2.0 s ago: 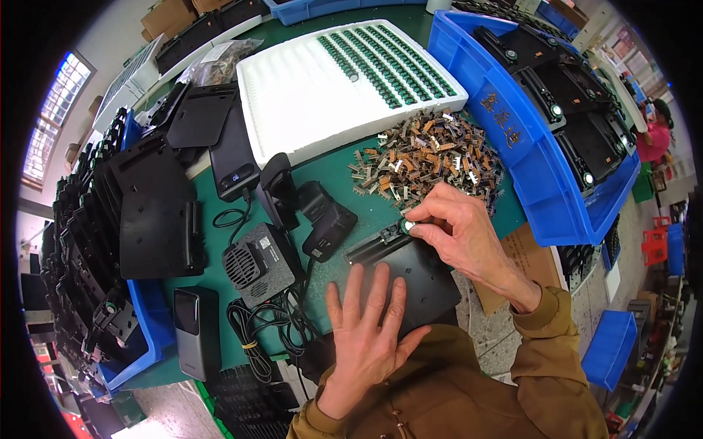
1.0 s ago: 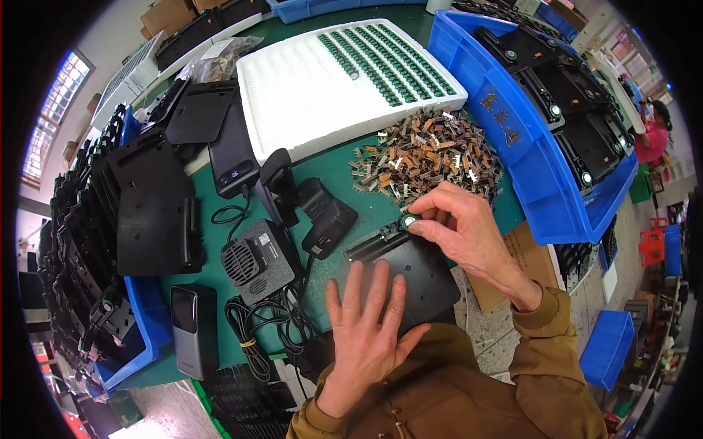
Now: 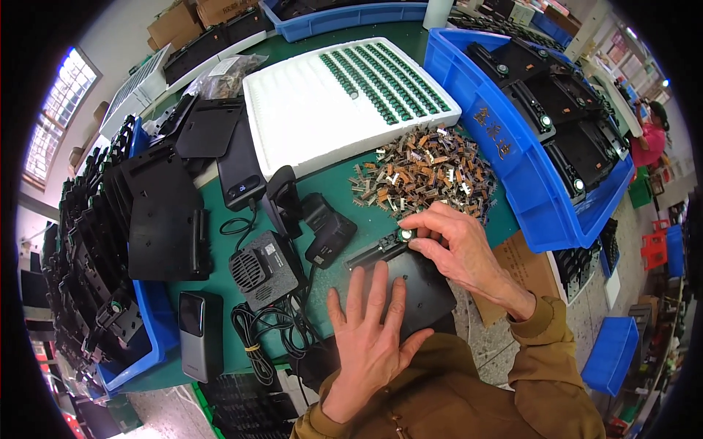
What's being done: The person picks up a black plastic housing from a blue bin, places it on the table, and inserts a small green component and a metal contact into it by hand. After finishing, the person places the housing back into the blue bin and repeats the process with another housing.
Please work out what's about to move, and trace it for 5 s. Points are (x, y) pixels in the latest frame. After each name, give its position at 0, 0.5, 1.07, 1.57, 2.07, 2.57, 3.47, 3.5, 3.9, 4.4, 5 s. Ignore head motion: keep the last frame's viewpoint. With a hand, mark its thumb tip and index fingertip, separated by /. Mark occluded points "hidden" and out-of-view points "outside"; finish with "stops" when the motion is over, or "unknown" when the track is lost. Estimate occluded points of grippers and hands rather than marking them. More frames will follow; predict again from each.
small brown metal contact: hidden hidden (409, 221) (423, 235) (424, 256) (423, 270) (424, 272) (424, 272) (424, 272) (425, 262) (425, 251)
right hand: (418, 244)/(411, 229) (417, 227)/(405, 218) (424, 221)/(415, 216) (430, 240)/(424, 228) (434, 264)/(423, 249) (430, 277)/(425, 263) (432, 280)/(428, 268) (432, 280)/(429, 267) (431, 279)/(426, 268) (428, 283)/(427, 273) (431, 253)/(436, 245)

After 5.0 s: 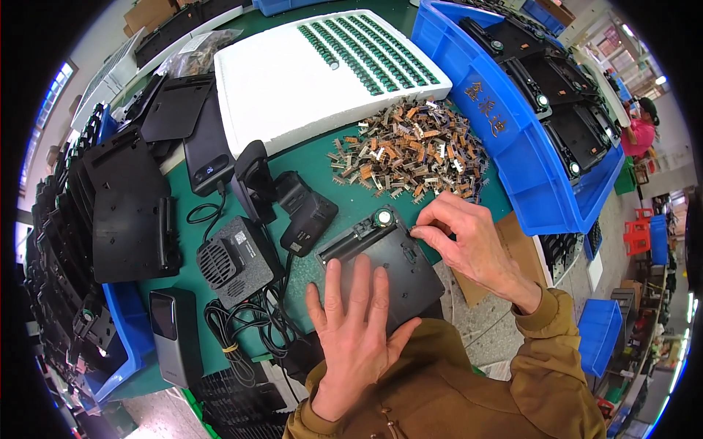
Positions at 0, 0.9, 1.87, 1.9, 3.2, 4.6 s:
small brown metal contact: (414, 233) (419, 231) (413, 253) stops
left hand: (414, 319)/(378, 272) (412, 321)/(379, 271) (416, 318)/(379, 274) (416, 319)/(379, 274) (405, 323)/(379, 281) (404, 326)/(385, 287)
right hand: (420, 235)/(426, 227) (428, 239)/(424, 231) (416, 265)/(421, 255) (416, 265)/(421, 255) (418, 267)/(410, 251) (419, 261)/(411, 247)

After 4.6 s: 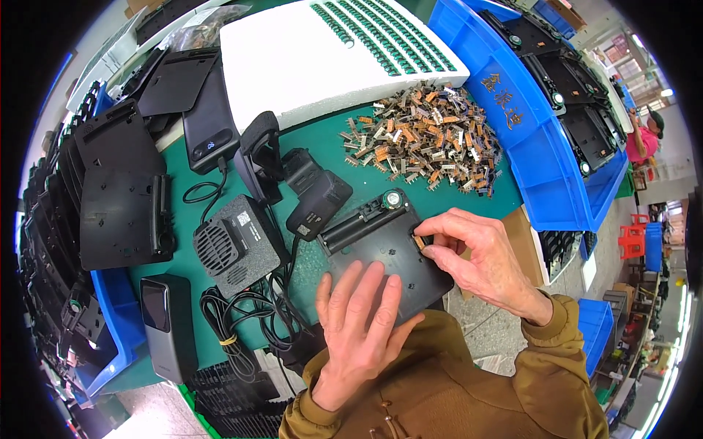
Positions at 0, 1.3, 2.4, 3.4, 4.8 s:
black plastic housing: (388, 256) (428, 264) (623, 149) (562, 139) (561, 136)
small round green component: (393, 199) (445, 199) hidden (587, 143) (590, 141)
small brown metal contact: (420, 243) (460, 244) hidden (571, 153) (574, 151)
left hand: (410, 318)/(394, 277) (407, 319)/(368, 279) unknown
right hand: (430, 251)/(423, 236) (495, 275)/(487, 260) (634, 186)/(632, 183) (603, 149)/(603, 151) (600, 145)/(603, 146)

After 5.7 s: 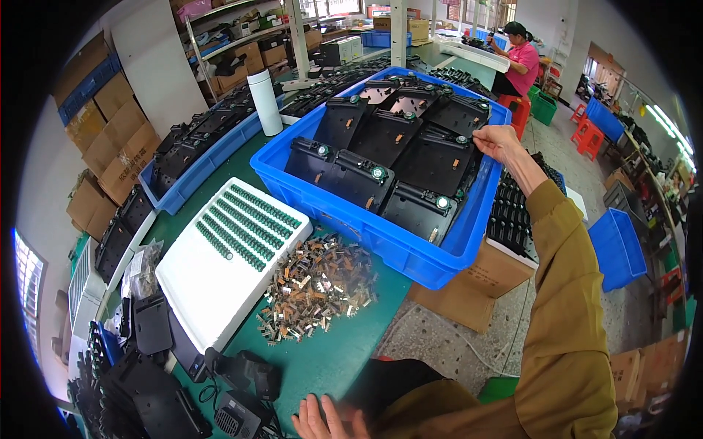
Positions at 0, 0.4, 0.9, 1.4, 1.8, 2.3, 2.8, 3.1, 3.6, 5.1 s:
black plastic housing: (161, 406) (161, 406) (161, 406) (161, 406) (161, 406) (161, 406) (177, 419) (171, 416) (324, 325) (343, 379)
left hand: (358, 411)/(324, 396) (357, 410)/(323, 395) (358, 411)/(326, 396) (369, 405)/(340, 387) (372, 401)/(343, 385) (370, 399)/(345, 379) (370, 399)/(347, 378) (369, 400)/(345, 380) (347, 405)/(317, 395) (338, 391)/(314, 379)
right hand: (470, 130)/(475, 130) (484, 127)/(487, 126) (481, 131)/(482, 130) (487, 107)/(486, 98) (208, 344)/(194, 320) (172, 394)/(141, 381) (162, 404)/(152, 412) (160, 389)/(153, 394) (358, 348)/(345, 315) (245, 247)/(239, 243)

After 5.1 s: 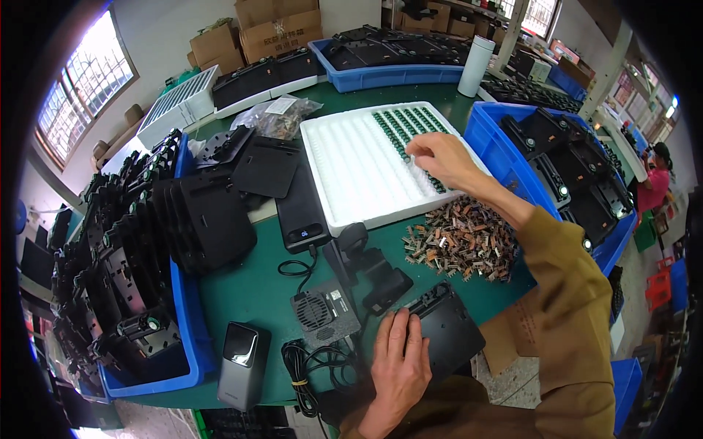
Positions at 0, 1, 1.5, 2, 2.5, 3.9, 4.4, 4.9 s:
small round green component: (411, 157) (409, 148) (441, 285) (434, 288) stops
right hand: (418, 166)/(411, 158) (408, 153)/(401, 142) (443, 292)/(436, 279) (437, 298)/(432, 284) (444, 293)/(441, 280) (444, 294)/(435, 282) (444, 292)/(439, 280) (440, 295)/(433, 284)

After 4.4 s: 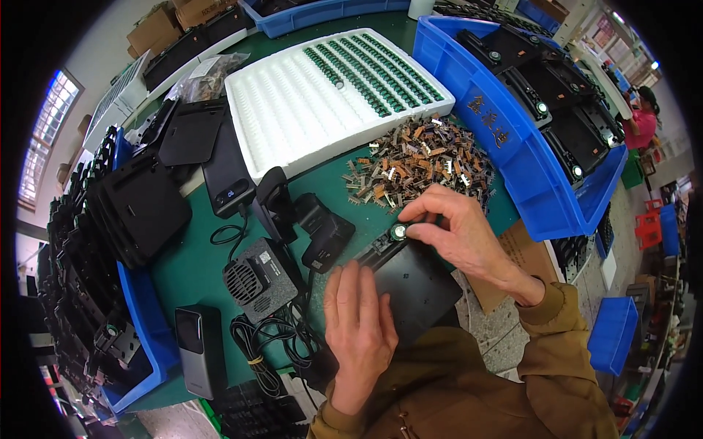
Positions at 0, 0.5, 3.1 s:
right hand: (411, 234)/(403, 219) (406, 237)/(395, 225) (444, 243)/(438, 227)

